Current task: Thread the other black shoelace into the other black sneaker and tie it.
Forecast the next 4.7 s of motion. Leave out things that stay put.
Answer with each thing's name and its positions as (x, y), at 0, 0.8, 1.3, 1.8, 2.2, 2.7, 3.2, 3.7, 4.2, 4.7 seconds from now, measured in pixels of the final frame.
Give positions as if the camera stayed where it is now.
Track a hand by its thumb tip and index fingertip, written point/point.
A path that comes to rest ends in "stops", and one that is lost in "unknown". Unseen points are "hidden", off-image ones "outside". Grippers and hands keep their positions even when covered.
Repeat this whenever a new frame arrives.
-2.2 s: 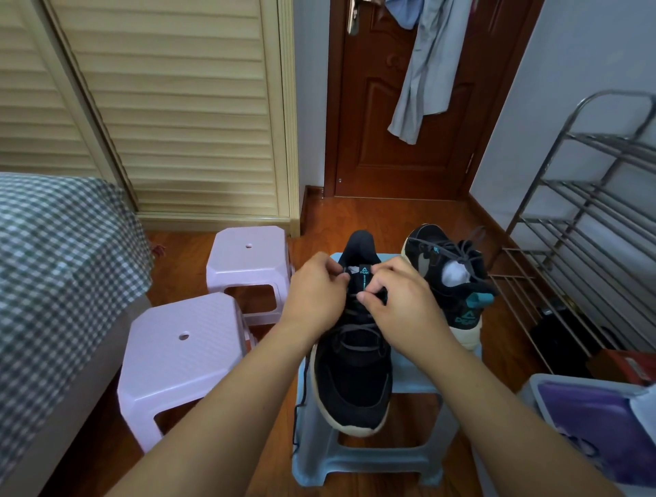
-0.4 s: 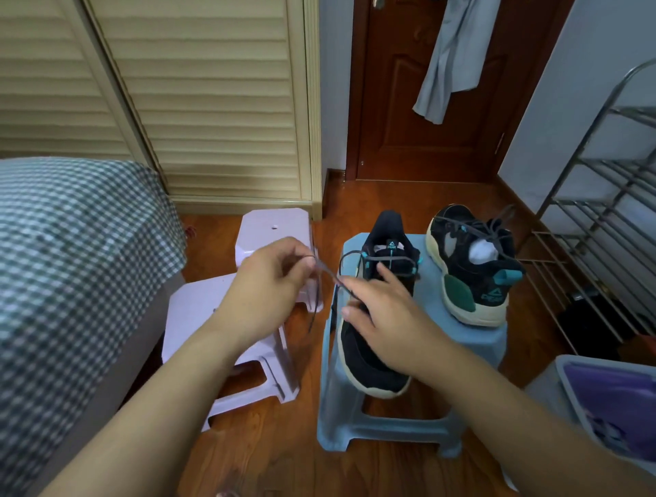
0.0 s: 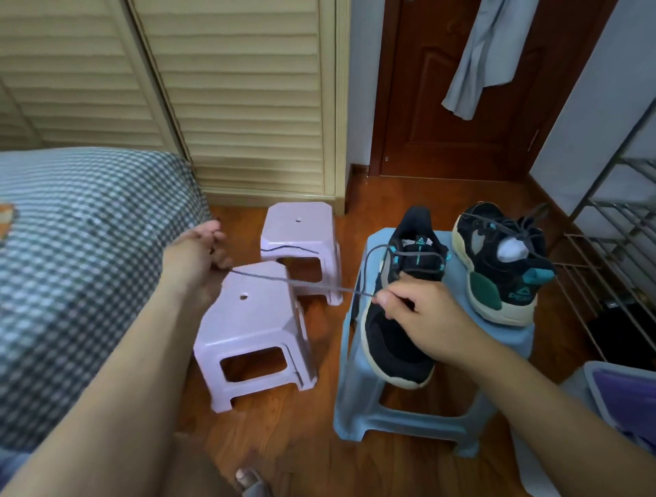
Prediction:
dark shoelace: (354, 289) (401, 287) (390, 287) (392, 289) (394, 288) (395, 285) (412, 275) (409, 282) (414, 277) (427, 291)
left hand: (217, 239)/(226, 224) (371, 273)/(368, 242) (362, 271)/(368, 288) (382, 276)/(380, 285) (383, 274)/(380, 285) (390, 276)/(387, 285) (398, 289)/(405, 272) (406, 310)/(406, 273) stops
right hand: (382, 290)/(384, 311) (474, 204)/(454, 225) (405, 283)/(400, 284) (410, 277)/(403, 280) (403, 284)/(401, 286) (398, 278)/(393, 272) (468, 249)/(460, 245) (423, 273)/(435, 280) (425, 248)/(429, 257) (527, 325)/(541, 333)

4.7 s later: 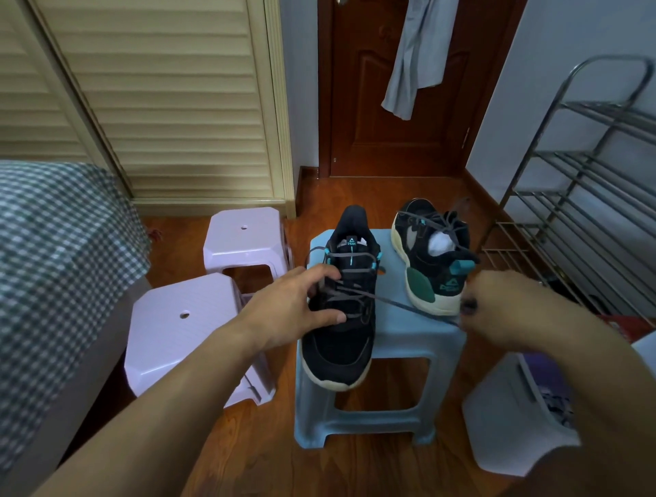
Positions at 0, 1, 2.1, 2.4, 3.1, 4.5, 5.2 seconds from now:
dark shoelace: (364, 293) (363, 297) (339, 281) (323, 286) (299, 307) (340, 288) (348, 285)
left hand: (342, 313)/(340, 275) (348, 315)/(343, 273) (339, 294)/(338, 297) (278, 279)/(294, 266) (227, 237)/(244, 228) (325, 266)/(329, 278) (344, 270)/(353, 262)
right hand: (456, 317)/(469, 323) (391, 297)/(402, 310) (348, 265)/(322, 269) (331, 286)/(321, 249) (323, 315)/(293, 315) (358, 282)/(353, 284) (353, 284)/(354, 287)

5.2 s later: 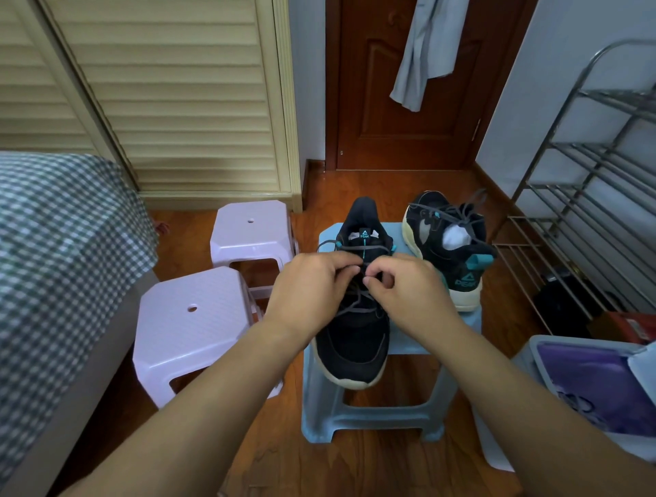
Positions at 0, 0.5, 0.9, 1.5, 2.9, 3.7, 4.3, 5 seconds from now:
dark shoelace: (361, 279) (358, 280) (358, 278) (362, 277) (361, 274) (371, 278) (381, 275) (382, 288)
left hand: (357, 264)/(366, 255) (341, 270)/(342, 272) (345, 272)/(350, 273) (345, 273)/(355, 265) (350, 272)/(358, 276) (368, 296)/(353, 278) (369, 311)/(354, 275) (370, 311)/(358, 275)
right hand: (366, 277)/(367, 281) (379, 273)/(369, 275) (375, 272)/(366, 276) (377, 274)/(367, 278) (383, 300)/(383, 299) (465, 218)/(461, 224) (481, 204)/(485, 216) (468, 334)/(470, 334)

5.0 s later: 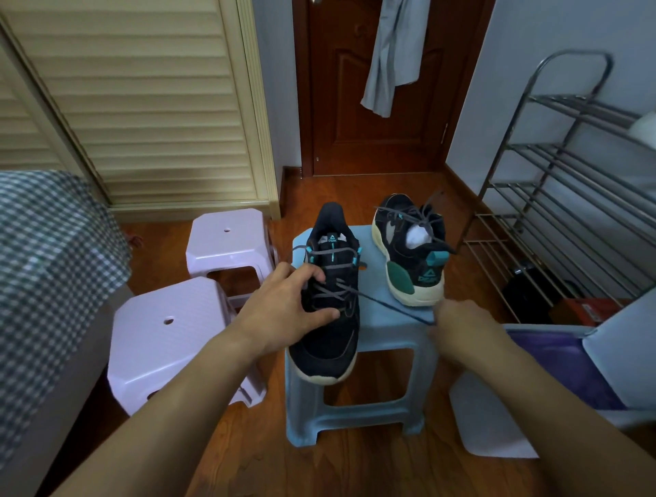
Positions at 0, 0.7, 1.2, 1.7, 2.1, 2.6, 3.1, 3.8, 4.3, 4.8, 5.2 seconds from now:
dark shoelace: (351, 289) (353, 290) (345, 279) (349, 276) (355, 273) (313, 278) (340, 274) (315, 285) (315, 279) (319, 275) (320, 275)
left hand: (337, 311)/(325, 278) (334, 310)/(353, 280) (328, 287)/(335, 267) (335, 269)/(352, 257) (346, 265)/(349, 264) (138, 282)/(134, 271) (337, 260)/(318, 268) (224, 268)/(223, 289) (300, 267)/(306, 277) stops
right hand: (431, 327)/(433, 327) (395, 252)/(377, 265) (361, 275)/(357, 283) (360, 273)/(353, 279) (361, 270)/(360, 249) (392, 276)/(350, 246) (386, 284)/(346, 247) (389, 278)/(348, 248) (334, 264)/(325, 256) stops

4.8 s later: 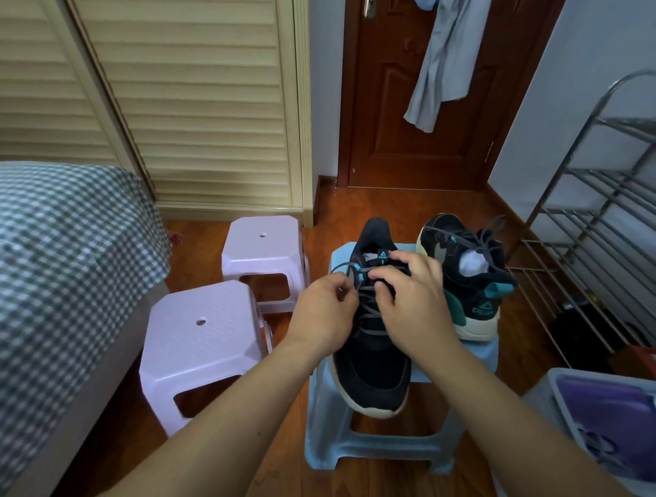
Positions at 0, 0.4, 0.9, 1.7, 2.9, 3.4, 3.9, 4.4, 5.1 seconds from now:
dark shoelace: (366, 295) (368, 295) (369, 296) (368, 294) (369, 293) (386, 293) (383, 296) (387, 288) (390, 276)
left hand: (352, 287)/(357, 296) (350, 285)/(357, 293) (352, 287)/(359, 293) (363, 274)/(357, 274) (364, 279)/(350, 268) (373, 282)/(371, 270) (380, 301)/(363, 276) (382, 301)/(363, 275) (385, 297)/(364, 274)
right hand: (383, 284)/(371, 273) (383, 286)/(372, 274) (383, 286)/(373, 274) (379, 286)/(371, 267) (374, 272)/(369, 275) (463, 213)/(453, 219) (390, 287)/(394, 304) (397, 255)/(405, 270) (416, 222)/(415, 231)

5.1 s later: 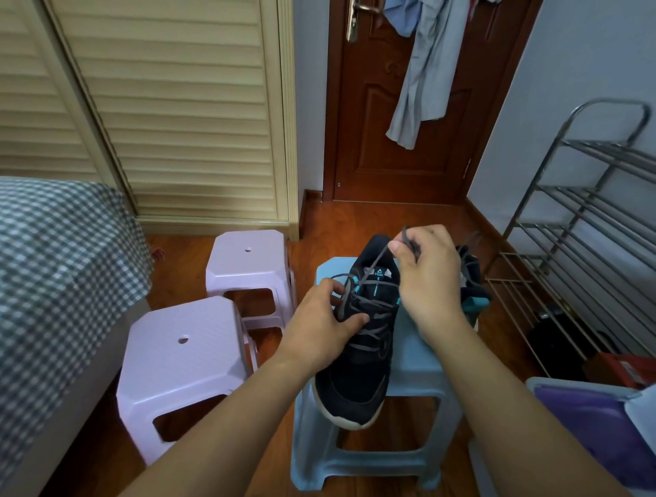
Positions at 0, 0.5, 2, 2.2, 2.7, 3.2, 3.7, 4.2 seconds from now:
dark shoelace: (373, 292) (380, 288) (381, 313) (388, 331) (366, 313) stops
left hand: (369, 312)/(348, 290) (365, 314)/(358, 288) (354, 295)/(358, 289) (367, 327)/(382, 318) (334, 283)/(336, 271) (333, 281)/(335, 284) (332, 288)/(332, 286) (327, 285)/(330, 295)
right hand: (396, 239)/(396, 248) (406, 240)/(402, 247) (468, 243)/(443, 286) (478, 225)/(460, 253) (407, 279)/(397, 280) (393, 289)/(387, 296) (393, 286)/(387, 292) (391, 293)/(385, 297)

